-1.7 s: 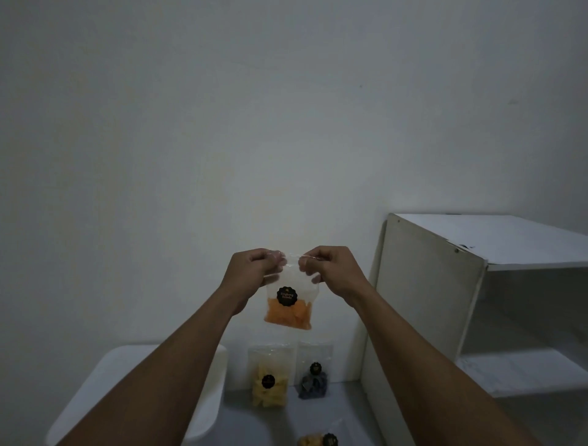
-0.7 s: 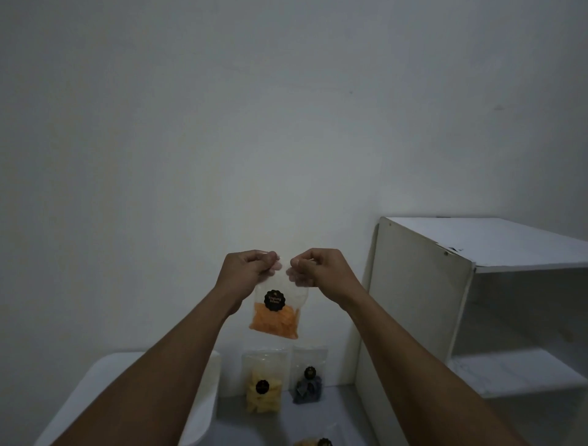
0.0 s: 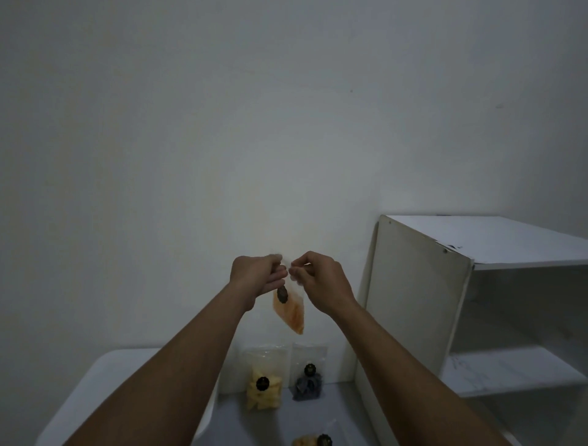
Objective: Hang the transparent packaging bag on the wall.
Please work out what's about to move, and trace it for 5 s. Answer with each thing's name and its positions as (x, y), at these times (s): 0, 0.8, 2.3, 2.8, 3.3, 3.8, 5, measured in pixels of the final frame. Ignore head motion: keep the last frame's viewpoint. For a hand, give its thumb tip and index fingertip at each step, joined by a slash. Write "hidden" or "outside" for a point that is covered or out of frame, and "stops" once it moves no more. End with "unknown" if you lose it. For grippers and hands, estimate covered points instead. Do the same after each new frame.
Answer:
clear bag of orange snacks: (288, 301) (274, 305) (269, 394) (268, 399) stops
clear bag of golden nuts: (319, 439) (319, 439) (319, 439) (319, 439) (324, 440) (328, 429) (294, 310)
left hand: (281, 259)/(280, 266) (280, 271)/(283, 276) (256, 391)/(255, 391) (256, 399)/(244, 396) (315, 436)/(312, 418) (313, 419)/(319, 422) (289, 277)/(289, 278)
right hand: (295, 268)/(293, 269) (297, 275)/(293, 283) (286, 383)/(284, 382) (289, 394)/(290, 386) (341, 425)/(339, 404) (343, 425)/(350, 414) (308, 276)/(307, 280)

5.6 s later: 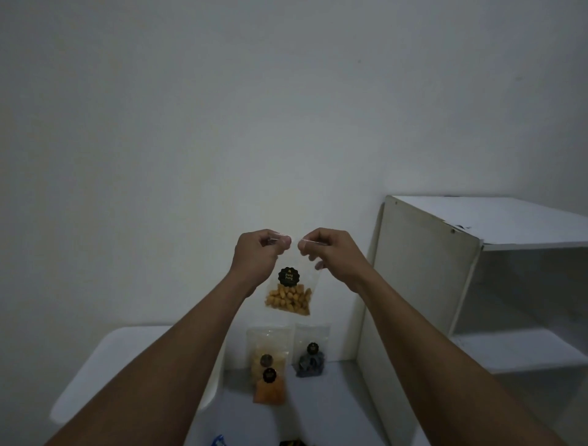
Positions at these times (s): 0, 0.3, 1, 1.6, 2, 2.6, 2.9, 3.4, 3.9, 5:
clear bag of golden nuts: (289, 280) (293, 279) (299, 273) (319, 270) (319, 267) (318, 275) (319, 276) (316, 278) (322, 290) (317, 370)
left hand: (289, 238)/(289, 241) (289, 240)/(291, 242) (290, 234)/(289, 238) (312, 230)/(313, 234) (307, 224)/(309, 231) (314, 221)/(303, 237) (318, 235)/(314, 243) (322, 252)/(324, 251) (319, 258)/(320, 259) (305, 369)/(308, 368)
right hand: (301, 244)/(302, 248) (302, 242)/(301, 244) (322, 242)/(320, 245) (327, 230)/(324, 237) (336, 232)/(333, 236) (336, 242)/(333, 248) (332, 245)/(330, 252) (333, 249)/(331, 258) (329, 260)/(330, 270) (332, 366)/(328, 364)

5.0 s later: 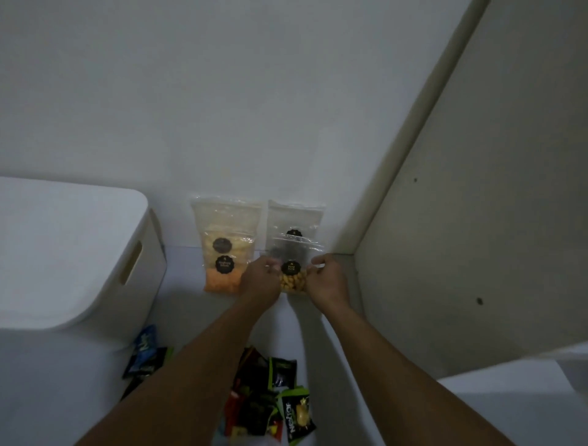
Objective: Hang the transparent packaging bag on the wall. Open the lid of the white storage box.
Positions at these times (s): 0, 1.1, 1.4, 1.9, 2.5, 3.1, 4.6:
white storage box lid: (51, 250) (51, 250) (51, 250) (51, 250) (47, 246) (9, 210) outside
left hand: (274, 266)/(280, 264) (195, 191)/(176, 175) (8, 169)/(2, 151) outside outside outside outside
right hand: (315, 266)/(310, 263) (265, 200)/(291, 192) (142, 164)/(195, 159) (34, 214)/(107, 210) (65, 253)/(124, 251) (25, 218)/(110, 207) outside

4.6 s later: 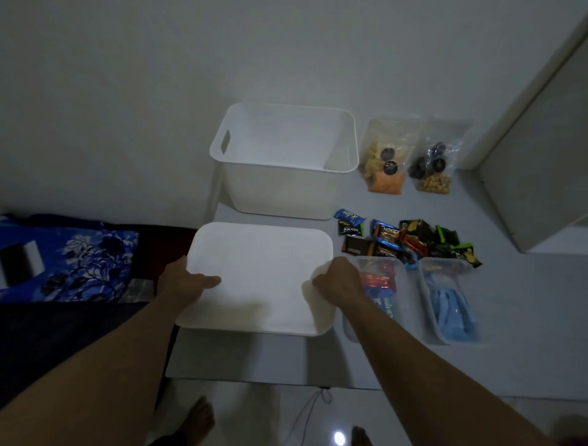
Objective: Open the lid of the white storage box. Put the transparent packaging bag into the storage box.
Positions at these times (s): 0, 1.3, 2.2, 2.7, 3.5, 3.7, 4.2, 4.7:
clear bag of orange snacks: (389, 170) (389, 170) (389, 170) (391, 171) (413, 133) (415, 100) (318, 54) (270, 115)
clear bag of golden nuts: (438, 169) (438, 169) (438, 169) (440, 167) (461, 142) (466, 114) (385, 62) (316, 124)
white storage box lid: (257, 279) (261, 281) (277, 271) stops
left hand: (221, 281)/(203, 269) (263, 246)/(250, 228) (423, 137)/(401, 126) (394, 151)/(378, 145) (413, 103)/(422, 97) (412, 65)/(422, 57) (310, 12)/(323, 5) (266, 83)/(275, 82)
right hand: (321, 277)/(329, 272) (328, 251)/(336, 249) (463, 139)/(472, 137) (453, 154)/(464, 148) (480, 128)/(471, 112) (494, 89)/(480, 72) (414, 24)/(392, 2) (331, 94)/(312, 89)

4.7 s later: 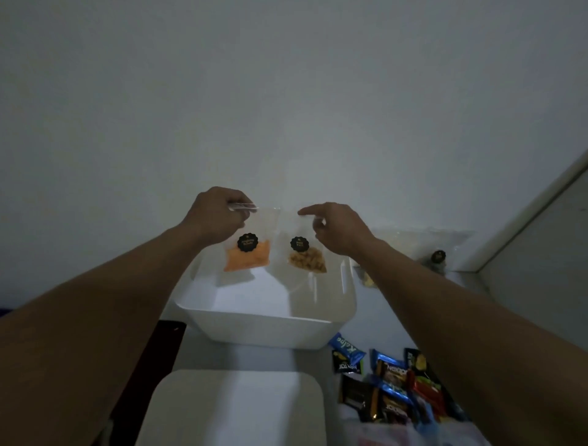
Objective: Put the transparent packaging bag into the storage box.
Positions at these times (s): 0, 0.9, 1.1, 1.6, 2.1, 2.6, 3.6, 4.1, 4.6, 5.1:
clear bag of orange snacks: (249, 242) (300, 279) (309, 281) (310, 284) (310, 284) (310, 284) (310, 284) (310, 284) (310, 284) hidden
clear bag of golden nuts: (303, 245) (311, 262) (311, 262) (311, 262) (311, 262) (311, 262) (311, 262) (311, 262) hidden hidden
clear bag of yellow sticks: (381, 257) (381, 257) (381, 257) (381, 257) (381, 257) (393, 264) (405, 245) (322, 204) (246, 230) (252, 254)
clear bag of dark snacks: (437, 257) (437, 257) (437, 257) (437, 257) (437, 257) (440, 260) (474, 243) (409, 206) (315, 247) (307, 288)
left hand: (244, 213)/(255, 211) (294, 257)/(298, 256) (304, 258)/(309, 257) (312, 233)/(306, 226) (402, 228)/(398, 213) (393, 238)/(385, 227) (406, 201)/(415, 198) (300, 147)/(317, 145) (208, 179)/(230, 178) (221, 210)/(237, 210)
right hand: (321, 219)/(298, 210) (335, 229)/(331, 221) (338, 238)/(342, 228) (344, 230)/(354, 218) (446, 241)/(449, 219) (460, 244)/(458, 237) (504, 214)/(473, 195) (449, 166)/(421, 148) (344, 210)/(324, 204) (325, 258)/(317, 253)

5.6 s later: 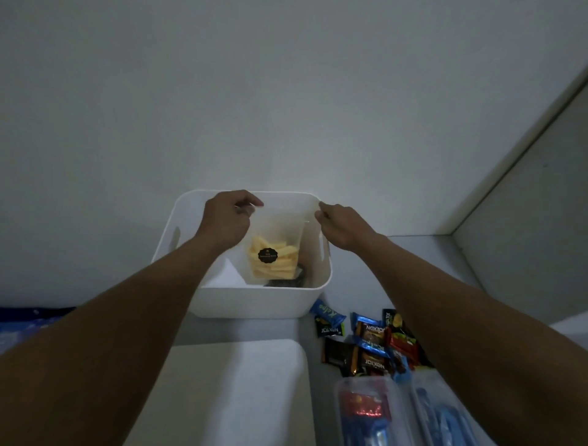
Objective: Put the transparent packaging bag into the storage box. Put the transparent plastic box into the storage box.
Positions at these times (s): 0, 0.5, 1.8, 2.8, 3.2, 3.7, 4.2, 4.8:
clear bag of yellow sticks: (273, 248) (287, 268) (298, 258) (298, 258) (298, 258) (298, 258) (298, 258) hidden
clear plastic box with red and blue packets: (369, 416) (369, 416) (369, 416) (374, 403) (442, 409) (449, 409) (455, 395) (316, 230)
clear plastic box with light blue packets: (443, 414) (443, 414) (443, 414) (443, 414) (443, 414) (443, 414) (428, 414) (310, 271)
left hand: (246, 205)/(260, 205) (269, 229)/(278, 227) (354, 389)/(328, 356) (358, 416)/(345, 377) (447, 435)/(429, 390) (465, 434)/(435, 380) (458, 421)/(434, 360) (282, 231)/(269, 187)
right hand: (321, 210)/(324, 213) (318, 199)/(324, 216) (398, 381)/(399, 364) (423, 427)/(407, 395) (497, 429)/(481, 394) (496, 426)/(491, 379) (519, 427)/(510, 376) (359, 241)/(367, 183)

